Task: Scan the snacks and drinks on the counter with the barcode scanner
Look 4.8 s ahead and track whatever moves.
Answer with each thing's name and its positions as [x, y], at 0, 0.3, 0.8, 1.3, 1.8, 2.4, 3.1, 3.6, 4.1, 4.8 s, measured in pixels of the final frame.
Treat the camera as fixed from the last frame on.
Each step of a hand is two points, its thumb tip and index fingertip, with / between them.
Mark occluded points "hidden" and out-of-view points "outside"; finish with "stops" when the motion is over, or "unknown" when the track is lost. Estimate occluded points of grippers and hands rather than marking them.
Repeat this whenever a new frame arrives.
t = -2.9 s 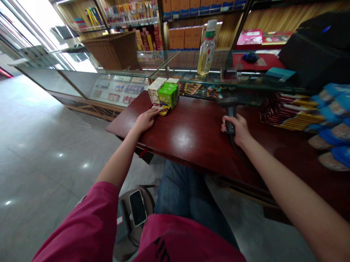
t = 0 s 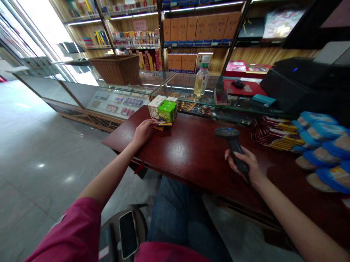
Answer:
black barcode scanner: [234, 143] [224, 140] [232, 136] [299, 141] [303, 139] [242, 141] [220, 134] [221, 135] [222, 136] [293, 142]
maroon and yellow snack packet: hidden hidden hidden hidden [276, 133] [204, 124] [202, 126] [170, 124] [159, 121] [157, 121]
left hand: [154, 126]/[157, 124] [150, 126]/[155, 121] [154, 129]/[159, 124] [183, 135]/[191, 126] [265, 138]/[277, 132] [200, 122]/[198, 121] [197, 124]/[198, 121] [163, 126]/[168, 124] [148, 127]/[155, 121] [224, 139]/[237, 134]
right hand: [233, 152]/[230, 152] [223, 146]/[222, 148] [230, 144]/[229, 146] [281, 149]/[293, 143] [288, 149]/[300, 141] [245, 146]/[239, 145] [221, 139]/[217, 138] [223, 139]/[219, 140] [224, 138]/[218, 138] [281, 152]/[278, 140]

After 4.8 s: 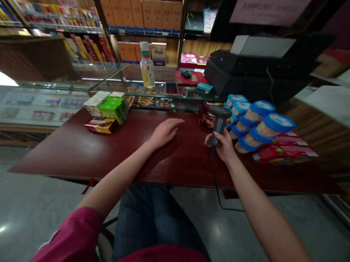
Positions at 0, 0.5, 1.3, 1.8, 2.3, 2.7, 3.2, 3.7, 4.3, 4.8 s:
black barcode scanner: [219, 122] [238, 118] [195, 134] [194, 131] [156, 130] [161, 127] [211, 122] [231, 121] [205, 129] [203, 130]
maroon and yellow snack packet: hidden [218, 115] [171, 127] [156, 125] [102, 123] [103, 123] [99, 122] stops
maroon and yellow snack packet: hidden hidden hidden hidden hidden hidden hidden [212, 119] [185, 116] [176, 117]
left hand: [174, 129]/[184, 122] [211, 121]/[217, 118] [169, 125]/[169, 125] [147, 128]/[150, 124] [88, 132]/[94, 127] [87, 133]/[94, 121] [173, 134]/[182, 125] [204, 122]/[210, 117] [181, 120]/[180, 118] [168, 120]/[170, 117]
right hand: [213, 132]/[211, 122] [228, 127]/[228, 122] [197, 141]/[189, 140] [197, 137]/[189, 135] [158, 137]/[155, 138] [163, 134]/[159, 132] [204, 132]/[208, 124] [221, 130]/[222, 123] [205, 139]/[200, 132] [202, 139]/[197, 133]

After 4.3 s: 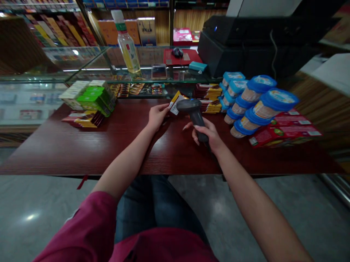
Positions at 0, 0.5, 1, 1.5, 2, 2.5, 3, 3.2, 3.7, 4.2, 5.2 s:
black barcode scanner: [195, 115] [193, 117] [124, 117] [124, 118] [181, 108] [222, 107] [198, 117] [189, 125] [192, 121] [126, 120] [181, 106]
maroon and yellow snack packet: [176, 103] [165, 104] [84, 115] [87, 114] [80, 114] [80, 114] [80, 114] [80, 114] [80, 114] hidden hidden
maroon and yellow snack packet: hidden hidden hidden hidden hidden [208, 103] [175, 105] [175, 105] [163, 106] [83, 116] [80, 113]
left hand: [171, 106]/[171, 105] [157, 108]/[159, 104] [69, 123]/[75, 118] [72, 131]/[78, 116] [130, 117]/[137, 105] [203, 110]/[209, 104] [171, 107]/[171, 106] [170, 109]/[169, 108] [155, 114]/[157, 111] [69, 124]/[75, 119] [153, 122]/[159, 109]
right hand: [195, 126]/[190, 119] [191, 126]/[187, 120] [122, 125]/[125, 125] [120, 125]/[124, 125] [172, 119]/[179, 111] [209, 118]/[218, 108] [196, 130]/[193, 124] [188, 136]/[186, 129] [191, 132]/[189, 129] [121, 129]/[125, 127] [175, 114]/[180, 110]

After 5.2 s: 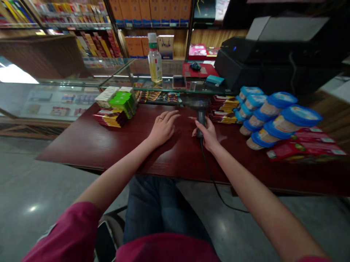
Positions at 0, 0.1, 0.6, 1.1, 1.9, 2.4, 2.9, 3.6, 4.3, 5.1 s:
black barcode scanner: [201, 114] [215, 117] [241, 115] [214, 126] [192, 124] [152, 125] [191, 121] [244, 115] [217, 125] [166, 126]
maroon and yellow snack packet: hidden hidden [224, 116] [192, 113] [116, 104] [105, 113] [109, 112] [116, 112] [116, 112] hidden
maroon and yellow snack packet: hidden hidden hidden hidden hidden hidden hidden [224, 116] [195, 114] [127, 112]
left hand: [172, 127]/[179, 115] [190, 126]/[197, 114] [209, 118]/[215, 114] [184, 115]/[184, 114] [112, 113]/[115, 106] [94, 120]/[102, 115] [104, 121]/[109, 108] [216, 122]/[224, 116] [191, 114]/[192, 114] [116, 118]/[119, 113]
right hand: [195, 121]/[199, 118] [209, 123]/[212, 119] [232, 119]/[235, 116] [215, 133]/[210, 132] [192, 131]/[189, 131] [152, 130]/[151, 132] [196, 120]/[186, 121] [242, 124]/[233, 119] [218, 134]/[209, 128] [168, 132]/[163, 131]

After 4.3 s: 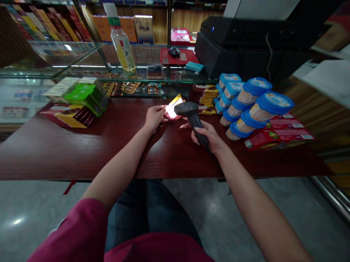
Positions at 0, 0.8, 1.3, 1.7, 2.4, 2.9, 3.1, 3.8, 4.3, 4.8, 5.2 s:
black barcode scanner: [193, 119] [135, 123] [111, 127] [151, 115] [216, 108] [201, 117] [195, 119] [170, 117] [118, 126] [155, 112] [211, 109]
maroon and yellow snack packet: [174, 106] [89, 109] [75, 108] [70, 107] [63, 110] [63, 110] [63, 110] [63, 110] hidden hidden hidden
maroon and yellow snack packet: hidden hidden hidden hidden [202, 109] [174, 109] [175, 110] [132, 110] [68, 108] [69, 107] [61, 107]
left hand: [169, 107]/[170, 108] [71, 118]/[75, 111] [45, 119]/[58, 110] [68, 120]/[75, 104] [199, 112]/[204, 107] [170, 107]/[171, 108] [168, 109]/[171, 111] [119, 117]/[124, 112] [45, 118]/[56, 111] [60, 123]/[68, 107] [177, 121]/[185, 113]
right hand: [194, 128]/[187, 122] [137, 131]/[134, 129] [109, 133]/[110, 131] [148, 122]/[149, 121] [212, 114]/[211, 113] [202, 125]/[194, 119] [196, 127]/[189, 121] [172, 125]/[167, 122] [117, 133]/[119, 132] [150, 120]/[155, 119] [208, 114]/[206, 114]

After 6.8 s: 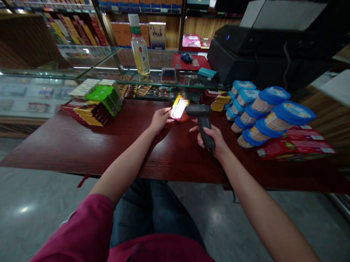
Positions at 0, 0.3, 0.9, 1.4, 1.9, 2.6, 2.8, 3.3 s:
black barcode scanner: [203, 121] [203, 122] [162, 124] [193, 119] [230, 109] [226, 110] [194, 124] [193, 123]
maroon and yellow snack packet: [179, 108] [170, 105] [78, 104] stops
maroon and yellow snack packet: hidden hidden hidden hidden [211, 93] [188, 100] [170, 111] [170, 111]
left hand: [173, 111]/[176, 109] [163, 113]/[164, 108] [61, 111]/[70, 106] [67, 113]/[75, 97] [195, 108]/[204, 97] [178, 102]/[179, 100] [165, 109]/[165, 110] [163, 112]/[164, 112]
right hand: [202, 127]/[195, 122] [203, 127]/[195, 124] [161, 128]/[159, 125] [193, 122]/[187, 120] [229, 113]/[223, 113] [220, 121]/[213, 114] [199, 133]/[191, 126] [196, 132]/[191, 127]

